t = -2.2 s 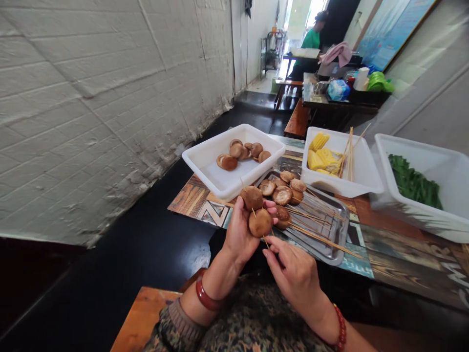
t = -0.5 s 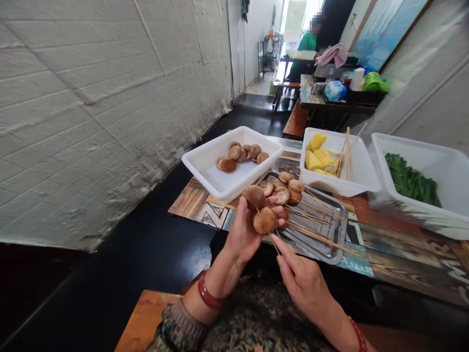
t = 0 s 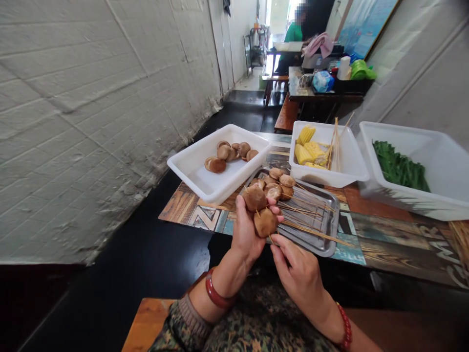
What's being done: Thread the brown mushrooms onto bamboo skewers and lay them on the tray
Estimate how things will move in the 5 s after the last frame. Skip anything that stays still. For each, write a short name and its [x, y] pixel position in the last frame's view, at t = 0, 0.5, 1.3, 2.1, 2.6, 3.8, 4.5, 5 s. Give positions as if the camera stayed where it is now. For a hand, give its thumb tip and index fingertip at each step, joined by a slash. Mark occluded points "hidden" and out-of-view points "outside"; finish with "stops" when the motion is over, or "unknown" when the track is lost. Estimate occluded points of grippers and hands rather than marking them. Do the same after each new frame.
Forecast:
skewer with two brown mushrooms: [260, 212] [255, 211] [255, 213] [252, 213] [253, 215] [251, 213] [249, 211] [253, 215]
thin bamboo skewer: [273, 242] [271, 247] [272, 250] [272, 253] stops
left hand: [241, 193]/[262, 187] [236, 193]/[262, 193] [234, 196]/[260, 193] [233, 196]/[257, 191] [232, 197]/[256, 191] [230, 197]/[253, 188] [228, 196]/[250, 185] [232, 199]/[260, 199]
right hand: [277, 247]/[267, 238] [278, 258]/[264, 237] [278, 259]/[264, 241] [279, 264]/[266, 237] [281, 267]/[266, 240] [283, 272]/[266, 242] [284, 273]/[268, 246] [279, 269]/[265, 264]

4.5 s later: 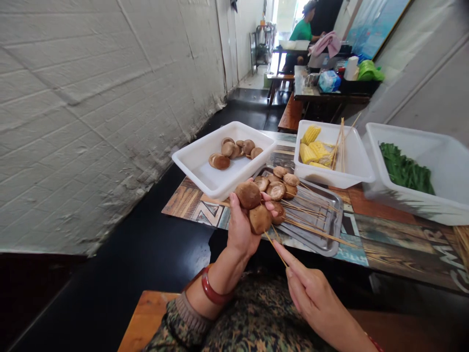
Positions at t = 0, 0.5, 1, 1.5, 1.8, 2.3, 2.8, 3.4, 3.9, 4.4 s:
skewer with two brown mushrooms: [254, 207] [258, 211] [256, 212] [255, 214] [255, 215] [258, 217] [261, 217] [255, 221] [259, 223] [257, 227]
thin bamboo skewer: [278, 254] [276, 252] [273, 250] [270, 248] [270, 247] [270, 250] stops
left hand: [234, 192]/[255, 181] [238, 195]/[266, 195] [237, 196]/[264, 200] [235, 197]/[264, 201] [233, 197]/[263, 202] [240, 197]/[267, 202] [242, 199]/[271, 204] [242, 198]/[249, 190] [238, 201]/[252, 195] [244, 204]/[250, 197]
right hand: [288, 270]/[272, 243] [283, 266]/[268, 260] [279, 264]/[267, 262] [275, 258]/[263, 259] [276, 262]/[263, 256] [275, 260]/[266, 266] [273, 250]/[266, 261] [275, 259]/[267, 262] [278, 258]/[272, 267] [275, 257]/[270, 267]

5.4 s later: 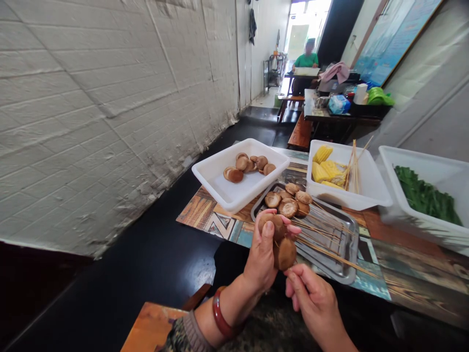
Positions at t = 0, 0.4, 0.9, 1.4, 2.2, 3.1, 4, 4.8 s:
skewer with two brown mushrooms: [280, 243] [278, 240] [279, 242] [278, 244] [273, 240] [274, 227] [277, 230] [278, 231]
left hand: [271, 222]/[277, 215] [263, 218]/[271, 211] [268, 221]/[273, 214] [268, 222]/[273, 215] [262, 220]/[269, 210] [295, 238]/[290, 226] [298, 240]/[299, 234] [301, 242]/[296, 232]
right hand: [291, 273]/[287, 287] [294, 277]/[288, 288] [292, 276]/[286, 289] [290, 274]/[287, 292] [295, 281]/[283, 271] [289, 257]/[284, 261] [292, 268]/[281, 259] [292, 264]/[283, 262]

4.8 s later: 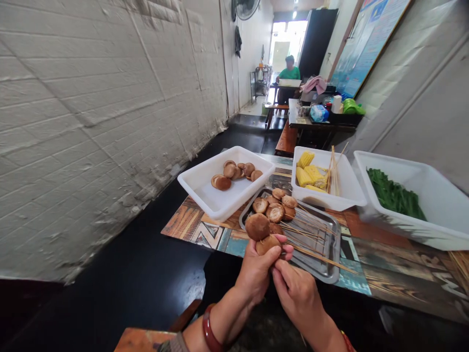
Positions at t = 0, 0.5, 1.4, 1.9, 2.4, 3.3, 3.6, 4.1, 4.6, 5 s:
skewer with two brown mushrooms: [263, 238] [261, 241] [263, 242] [265, 241] [260, 236] [265, 243] [264, 242] [265, 241] [273, 230] [277, 236]
thin bamboo skewer: hidden hidden hidden hidden [282, 263] [286, 276] [285, 277] [285, 275] [294, 294] [299, 295]
left hand: [284, 247]/[280, 238] [273, 236]/[271, 227] [265, 231]/[267, 225] [267, 231]/[268, 225] [259, 222]/[269, 223] [251, 222]/[265, 216] [246, 219]/[261, 214] [257, 225]/[263, 217] [283, 246]/[283, 236] [287, 253]/[285, 242]
right hand: [278, 270]/[269, 269] [277, 267]/[271, 274] [276, 272]/[271, 277] [277, 271]/[272, 276] [287, 264]/[280, 264] [271, 270]/[269, 287] [269, 274]/[269, 289] [269, 269]/[267, 283] [275, 261]/[274, 277] [280, 270]/[277, 284]

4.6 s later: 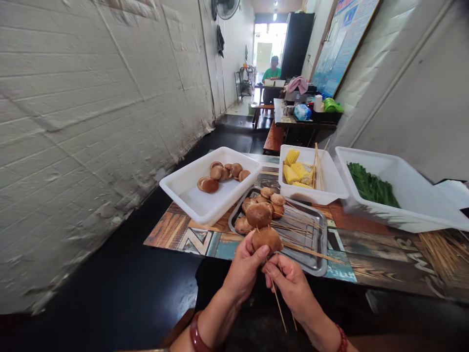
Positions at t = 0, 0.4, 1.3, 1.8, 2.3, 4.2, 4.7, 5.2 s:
skewer with two brown mushrooms: [263, 231] [267, 236] [273, 240] [270, 240] [262, 248] [272, 194] [269, 194] [268, 194]
thin bamboo skewer: [287, 293] [292, 293] [299, 296] [295, 294] [292, 297] [299, 204] [295, 201] [299, 205]
left hand: [273, 246]/[273, 235] [278, 253]/[276, 241] [285, 257]/[281, 245] [282, 257]/[279, 243] [265, 240]/[269, 230] unknown
right hand: [267, 262]/[267, 278] [272, 270]/[270, 285] [280, 269]/[273, 279] [276, 273]/[277, 288] [271, 279]/[267, 291] [301, 211]/[298, 201] [297, 210]/[294, 201] [291, 253]/[280, 244]

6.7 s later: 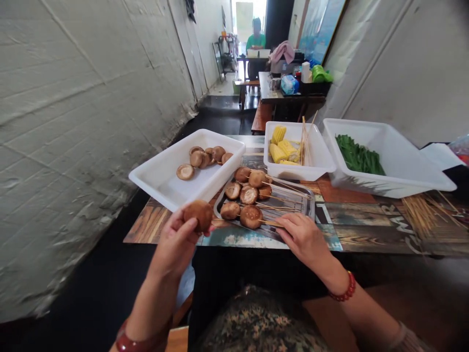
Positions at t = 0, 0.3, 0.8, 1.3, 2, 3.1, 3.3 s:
skewer with two brown mushrooms: [243, 214] [243, 212] [255, 181] [243, 196] stops
brown mushroom: [198, 215] [218, 228] [217, 229] [218, 230] [220, 228] [229, 238] [227, 242]
thin bamboo skewer: hidden hidden [268, 227] [268, 227] [277, 224] [296, 228] [297, 230]
left hand: [201, 218]/[200, 204] [220, 229]/[218, 217] [217, 229]/[215, 218] [220, 232]/[214, 221] [224, 230]/[222, 221] [229, 243]/[233, 230] [227, 248]/[235, 232]
right hand: [281, 227]/[276, 222] [280, 223]/[272, 222] [289, 199]/[284, 197] [275, 205]/[272, 204] [279, 227]/[281, 231] [296, 225]/[295, 227] [298, 227]/[297, 227]

